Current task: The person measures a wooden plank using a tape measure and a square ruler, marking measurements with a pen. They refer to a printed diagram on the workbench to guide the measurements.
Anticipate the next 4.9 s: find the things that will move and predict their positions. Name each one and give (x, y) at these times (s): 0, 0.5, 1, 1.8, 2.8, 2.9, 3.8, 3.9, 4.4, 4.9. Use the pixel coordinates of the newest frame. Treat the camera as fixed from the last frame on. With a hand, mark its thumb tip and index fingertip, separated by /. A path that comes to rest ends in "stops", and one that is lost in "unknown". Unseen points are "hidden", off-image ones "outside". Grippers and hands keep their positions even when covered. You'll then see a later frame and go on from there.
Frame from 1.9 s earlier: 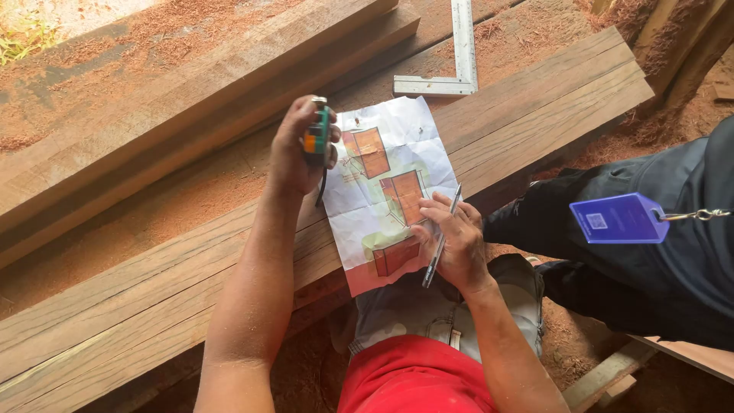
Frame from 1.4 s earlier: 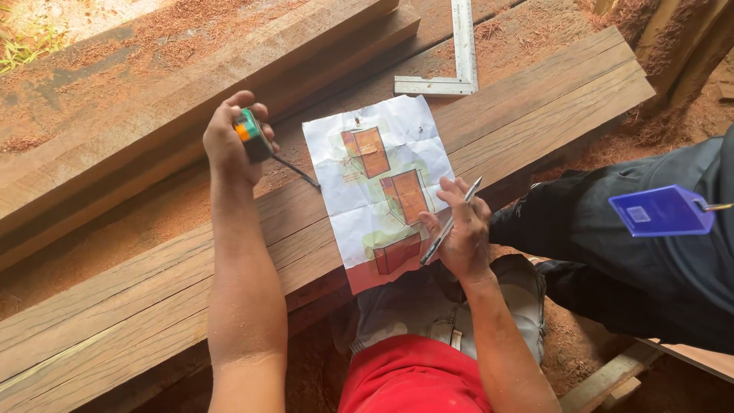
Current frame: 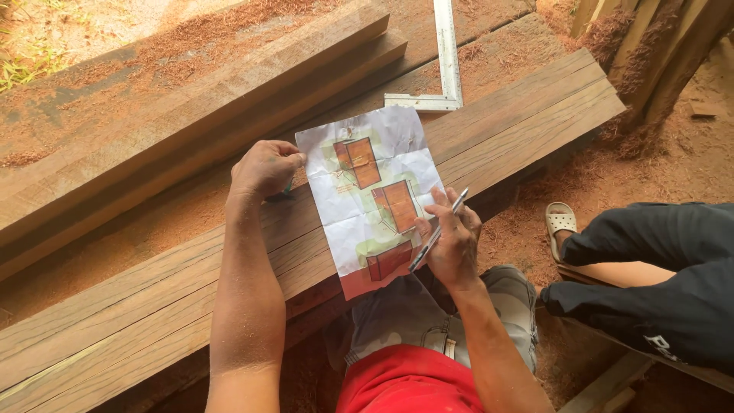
green and orange tape measure: (286, 187) (285, 184) (243, 138) (269, 141) (294, 150) stops
printed paper diagram: (370, 200) (372, 201) (370, 203) (388, 205) (379, 185) (378, 186) (380, 190) stops
pen: (439, 231) (425, 237) (464, 246) (488, 240) (471, 179) (470, 179) (467, 179) stops
left hand: (303, 159)/(301, 160) (300, 150)/(298, 156) (212, 109)/(232, 116) (261, 135)/(281, 110) (309, 170)/(312, 130) (307, 171)/(312, 130) (310, 165)/(311, 124) stops
right hand: (417, 221)/(430, 209) (402, 228)/(415, 216) (437, 235)/(459, 222) (471, 220)/(477, 214) (440, 178)/(466, 154) (439, 180)/(465, 153) (439, 178)/(462, 153) stops

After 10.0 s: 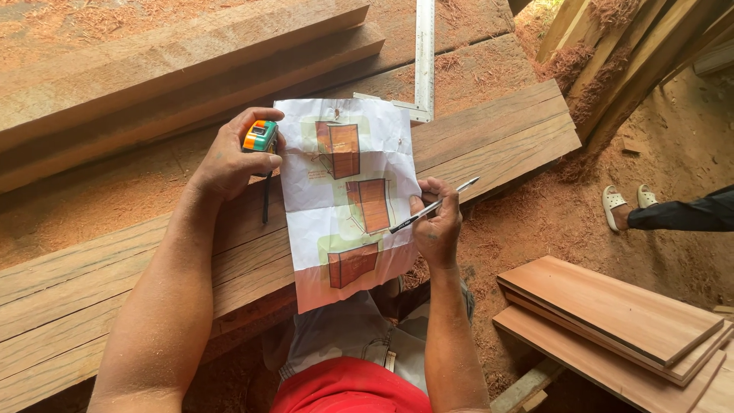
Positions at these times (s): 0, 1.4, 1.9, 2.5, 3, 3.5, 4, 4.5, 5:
green and orange tape measure: (260, 137) (264, 145) (265, 145) (267, 145) (261, 139) (273, 145) (148, 56) (211, 55) (193, 71)
printed paper diagram: (349, 201) (347, 209) (348, 209) (350, 208) (351, 212) (348, 209) (281, 134) (296, 74) (290, 71)
pen: (434, 205) (451, 203) (446, 206) (447, 207) (446, 208) (441, 208) (504, 275) (511, 292) (506, 261)
left hand: (277, 163)/(282, 119) (284, 173)/(284, 128) (285, 172)/(285, 126) (286, 172)/(287, 126) (281, 161)/(280, 125) (291, 170)/(291, 127) (193, 84)/(145, 10) (232, 90)/(213, 16) (211, 101)/(188, 31)
right hand: (414, 198)/(430, 181) (413, 203)/(412, 201) (409, 205)/(408, 201) (409, 204)/(409, 201) (410, 205)/(410, 203) (406, 204)/(406, 203) (481, 262)/(471, 258) (488, 273)/(483, 272) (477, 253)/(471, 244)

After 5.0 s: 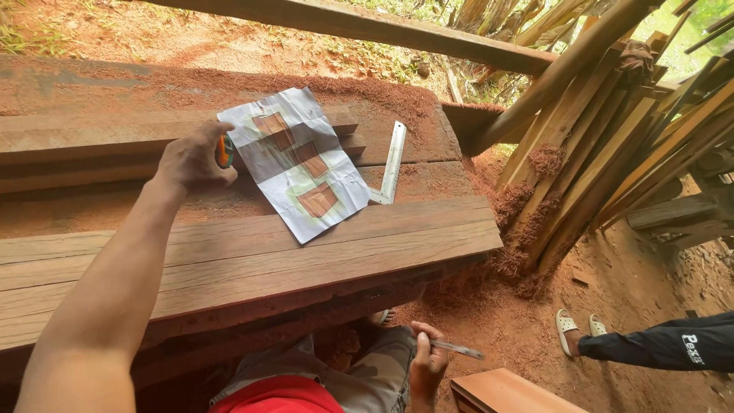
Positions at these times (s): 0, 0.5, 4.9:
green and orange tape measure: (225, 151) (321, 364) hidden
pen: (447, 345) (350, 344) (496, 217)
left hand: (231, 172)/(231, 127) (337, 395)/(329, 316) unknown
right hand: (423, 334)/(419, 326) (334, 351)/(326, 348) (493, 223)/(490, 232)

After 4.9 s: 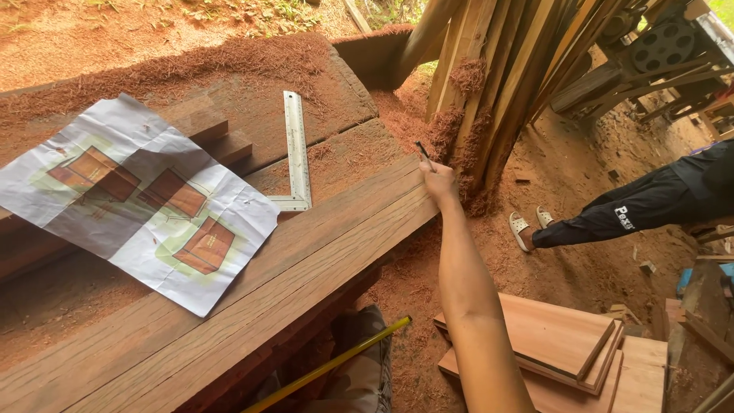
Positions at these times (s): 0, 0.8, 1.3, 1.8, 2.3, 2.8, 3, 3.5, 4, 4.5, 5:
printed paper diagram: (143, 201) (143, 201) (111, 235) (108, 248) (188, 303) (182, 317) stops
pen: (424, 156) (411, 146) (196, 197) (199, 239) (256, 334) (337, 287) (293, 275) (282, 254) (278, 258) stops
right hand: (422, 164)/(423, 174) (408, 156)/(411, 161) (202, 227)/(215, 186) (197, 270)/(202, 233) (260, 340)/(251, 322) (333, 275)/(297, 271) (260, 270)/(256, 269) (250, 265)/(248, 268) (246, 269)/(247, 270) stops

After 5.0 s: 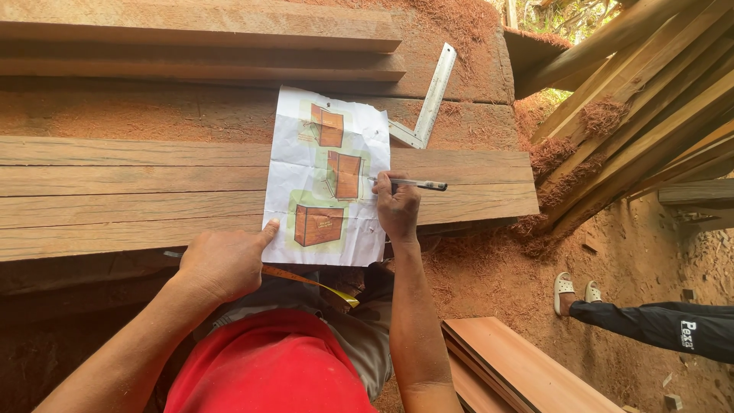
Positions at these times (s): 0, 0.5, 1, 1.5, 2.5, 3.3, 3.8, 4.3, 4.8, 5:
printed paper diagram: (329, 177) (329, 179) (328, 188) (328, 188) (328, 188) (328, 190) (335, 194) (330, 203) (329, 206) (333, 199)
pen: (409, 182) (445, 192) (410, 329) (398, 322) (398, 284) (389, 265) (398, 271) (393, 278) (387, 273) (384, 267)
left hand: (245, 262)/(272, 222) (245, 262)/(273, 222) (288, 309)/(295, 297) (313, 324)/(308, 316) (181, 246)/(165, 218) (500, 338)/(452, 307) outside/(513, 277) (284, 184)/(256, 149) (311, 167)/(281, 107) (314, 153)/(293, 98)
right hand: (382, 174)/(381, 177) (426, 184)/(414, 178) (414, 353)/(380, 300) (380, 321)/(358, 301) (365, 281)/(367, 273) (362, 266)/(365, 262) (371, 269)/(373, 265) (367, 277)/(368, 265) (363, 276)/(362, 268) (362, 272)/(361, 264)

